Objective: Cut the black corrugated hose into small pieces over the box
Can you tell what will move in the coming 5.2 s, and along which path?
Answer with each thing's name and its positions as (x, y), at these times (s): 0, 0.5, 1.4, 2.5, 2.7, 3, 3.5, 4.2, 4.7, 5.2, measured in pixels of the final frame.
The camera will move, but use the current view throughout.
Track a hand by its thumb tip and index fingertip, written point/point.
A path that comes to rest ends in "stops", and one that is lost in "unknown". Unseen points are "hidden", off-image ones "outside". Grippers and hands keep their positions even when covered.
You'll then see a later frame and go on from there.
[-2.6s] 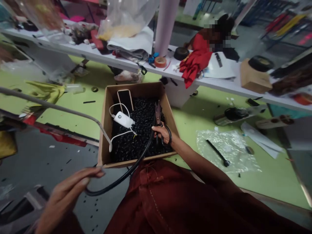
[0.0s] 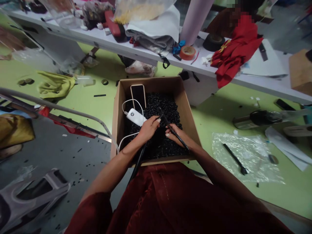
large dark scissors: (169, 126) (169, 127) (170, 127) (174, 124) (176, 123) (175, 124) (173, 128) (172, 127) (171, 128) (175, 124)
left hand: (160, 120)/(161, 120) (161, 120)/(162, 124) (162, 122)/(162, 128) (163, 125)/(163, 121) (165, 125)/(164, 123) (164, 120)/(165, 121) (164, 119)/(164, 124) (165, 121)/(164, 126) (163, 121)/(163, 124) (163, 119)/(165, 123)
right hand: (166, 135)/(166, 128) (166, 136)/(165, 129) (171, 135)/(168, 132) (173, 130)/(171, 128) (173, 129)/(172, 125) (170, 131)/(171, 122) (167, 135)/(168, 124) (171, 133)/(169, 129) (172, 134)/(170, 131) (173, 130)/(172, 127)

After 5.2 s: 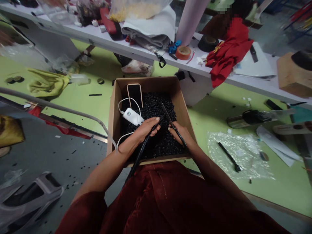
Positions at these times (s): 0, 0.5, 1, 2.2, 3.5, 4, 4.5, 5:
right hand: (170, 129)/(168, 127) (167, 130)/(166, 126) (165, 134)/(164, 129) (167, 133)/(165, 131) (167, 130)/(165, 125) (166, 133)/(165, 126) (166, 135)/(164, 127) (166, 132)/(165, 128)

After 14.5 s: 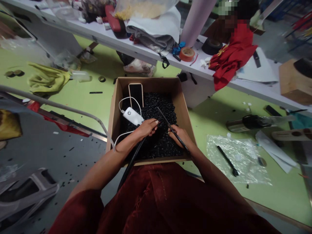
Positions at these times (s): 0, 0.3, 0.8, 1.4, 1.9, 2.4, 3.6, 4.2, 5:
left hand: (159, 122)/(158, 125) (159, 123)/(159, 121) (159, 118)/(160, 119) (161, 120)/(160, 124) (160, 120)/(160, 124) (161, 121)/(162, 125) (157, 118)/(157, 122) (158, 120)/(160, 117) (158, 121)/(161, 123)
right hand: (170, 132)/(168, 132) (170, 129)/(169, 128) (166, 134)/(166, 125) (166, 134)/(166, 125) (166, 135)/(166, 126) (167, 132)/(167, 130) (169, 129)/(168, 126) (166, 133)/(166, 127) (166, 135)/(165, 128)

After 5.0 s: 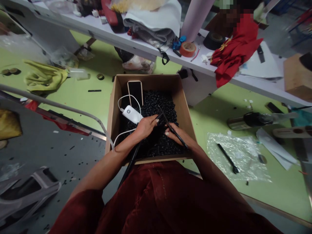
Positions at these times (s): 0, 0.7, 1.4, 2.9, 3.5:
black corrugated hose: (136, 150) (136, 150) (137, 147) (146, 156) (155, 157)
large dark scissors: (168, 124) (168, 124) (176, 120) (171, 120) (173, 118)
left hand: (158, 120)/(161, 122) (159, 120)/(160, 125) (160, 121)/(162, 120) (161, 116)/(160, 114) (181, 131)/(183, 129)
right hand: (166, 134)/(165, 127) (167, 130)/(166, 130) (172, 124)/(171, 124) (167, 129)/(167, 122) (172, 125)/(170, 122)

